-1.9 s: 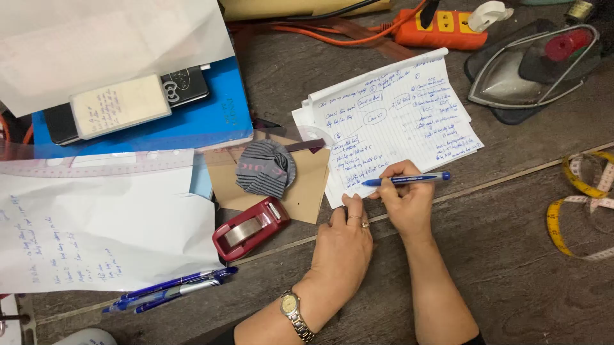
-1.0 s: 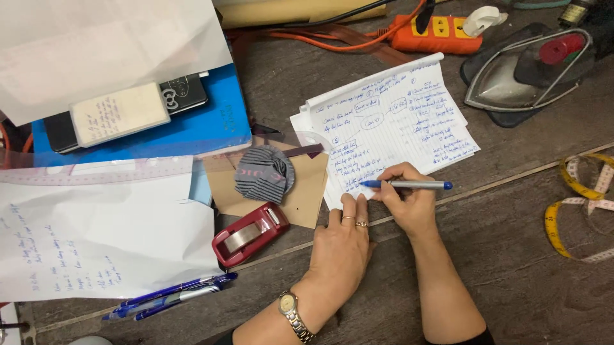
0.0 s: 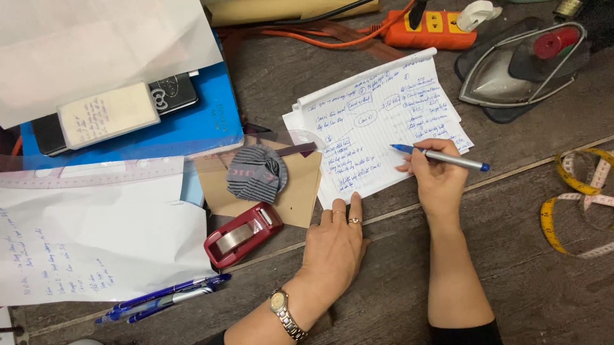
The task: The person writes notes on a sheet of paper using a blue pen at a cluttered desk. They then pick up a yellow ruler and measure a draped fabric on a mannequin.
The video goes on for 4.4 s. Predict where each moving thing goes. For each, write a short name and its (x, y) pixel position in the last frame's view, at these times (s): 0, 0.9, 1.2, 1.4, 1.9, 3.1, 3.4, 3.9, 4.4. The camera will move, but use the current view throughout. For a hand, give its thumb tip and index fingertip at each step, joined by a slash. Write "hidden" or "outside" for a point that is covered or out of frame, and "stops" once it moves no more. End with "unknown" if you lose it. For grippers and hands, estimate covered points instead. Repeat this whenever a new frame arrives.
blue and silver ballpoint pen: (439, 156) (429, 159) (433, 160) (432, 160) (431, 159) (407, 169) (403, 170) (399, 169) (398, 168)
left hand: (368, 239)/(355, 194) (378, 251)/(374, 206) (377, 251)/(372, 207) (377, 251)/(374, 207) (376, 250)/(373, 206) (375, 252)/(374, 203) stops
right hand: (415, 151)/(419, 147) (407, 156)/(408, 153) (410, 158)/(409, 157) (408, 160)/(407, 160) (409, 160)/(406, 158) (382, 166)/(382, 164) (379, 169)/(378, 167) stops

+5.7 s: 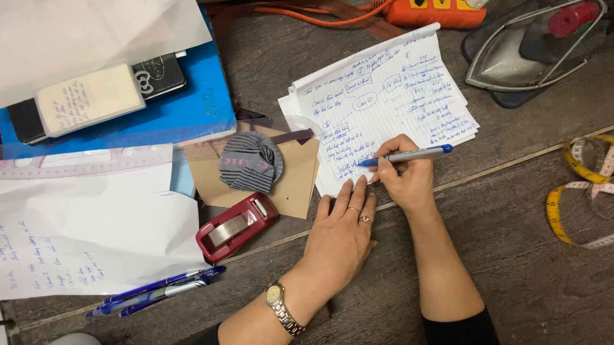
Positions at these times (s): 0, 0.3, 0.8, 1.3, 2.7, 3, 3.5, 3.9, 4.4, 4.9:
blue and silver ballpoint pen: (405, 156) (402, 159) (404, 158) (428, 150) (424, 150) (425, 149) (439, 143) (435, 145) stops
right hand: (381, 157)/(379, 157) (378, 160)/(377, 159) (380, 160)/(379, 161) (402, 148)/(400, 152) (399, 149)/(397, 154) (399, 148)/(398, 153) (410, 137)/(416, 137) (409, 139)/(412, 138) (407, 141)/(410, 138) (407, 144)/(409, 141)

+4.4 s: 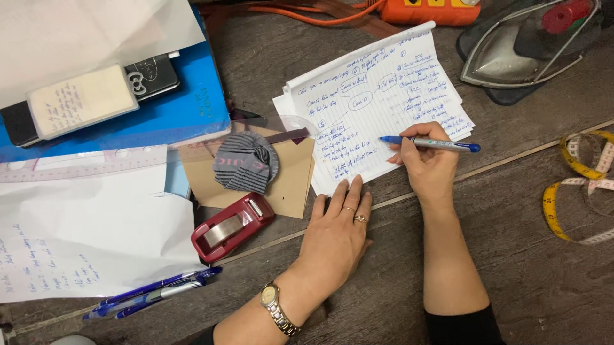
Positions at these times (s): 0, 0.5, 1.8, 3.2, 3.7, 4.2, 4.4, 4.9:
blue and silver ballpoint pen: (430, 143) (431, 145) (398, 158) (395, 160) (393, 160) (409, 150) (413, 149) (428, 153)
right hand: (404, 139)/(406, 137) (404, 142)/(406, 140) (372, 161)/(371, 160) (370, 163)/(369, 164) (370, 164)/(367, 164) (382, 154)/(382, 159) (385, 151)/(384, 157) (398, 147)/(398, 148)

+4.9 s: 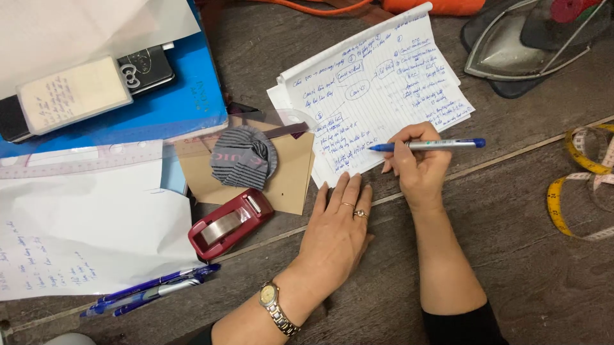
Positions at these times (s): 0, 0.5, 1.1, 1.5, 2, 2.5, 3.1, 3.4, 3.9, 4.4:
blue and silver ballpoint pen: (428, 146) (403, 151) stops
right hand: (397, 141)/(397, 142) (376, 148)/(376, 146) stops

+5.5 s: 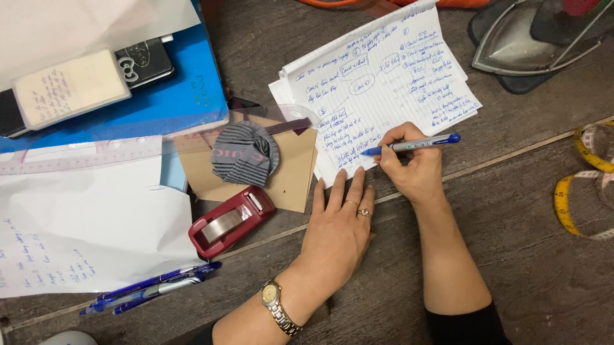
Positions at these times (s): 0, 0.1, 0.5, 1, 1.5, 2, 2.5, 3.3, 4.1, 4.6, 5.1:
blue and silver ballpoint pen: (412, 146) (410, 146) (409, 146) (410, 146) (413, 145) (411, 144) (412, 143) (419, 142) (418, 141) (420, 139) (423, 138)
right hand: (382, 144)/(384, 145) (383, 144)/(383, 145) (380, 145)/(380, 146) (383, 144)/(381, 142) (386, 145)/(385, 145) (385, 145)/(384, 145) (386, 144)/(385, 145) (392, 141)/(391, 142) (394, 142)/(391, 142) (395, 139)/(393, 141) (398, 139)/(397, 139)

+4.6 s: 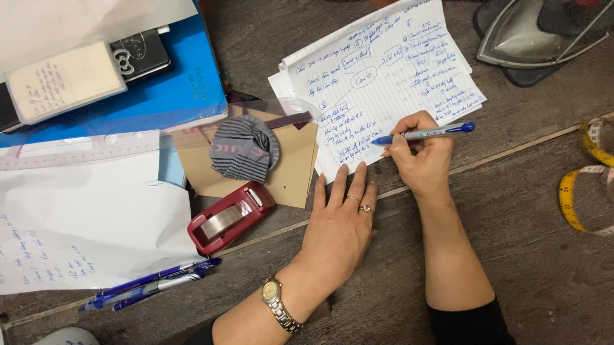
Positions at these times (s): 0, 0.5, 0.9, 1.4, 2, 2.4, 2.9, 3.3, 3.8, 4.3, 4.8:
right hand: (397, 134)/(396, 136) (401, 134)/(399, 134) (399, 133)/(400, 132) (403, 133)/(402, 133) (405, 133)/(405, 131) (406, 131)/(406, 131) (404, 131)/(404, 131) (401, 132)/(403, 132) (399, 124)/(405, 120) (396, 128)/(395, 124) (402, 132)/(403, 128)

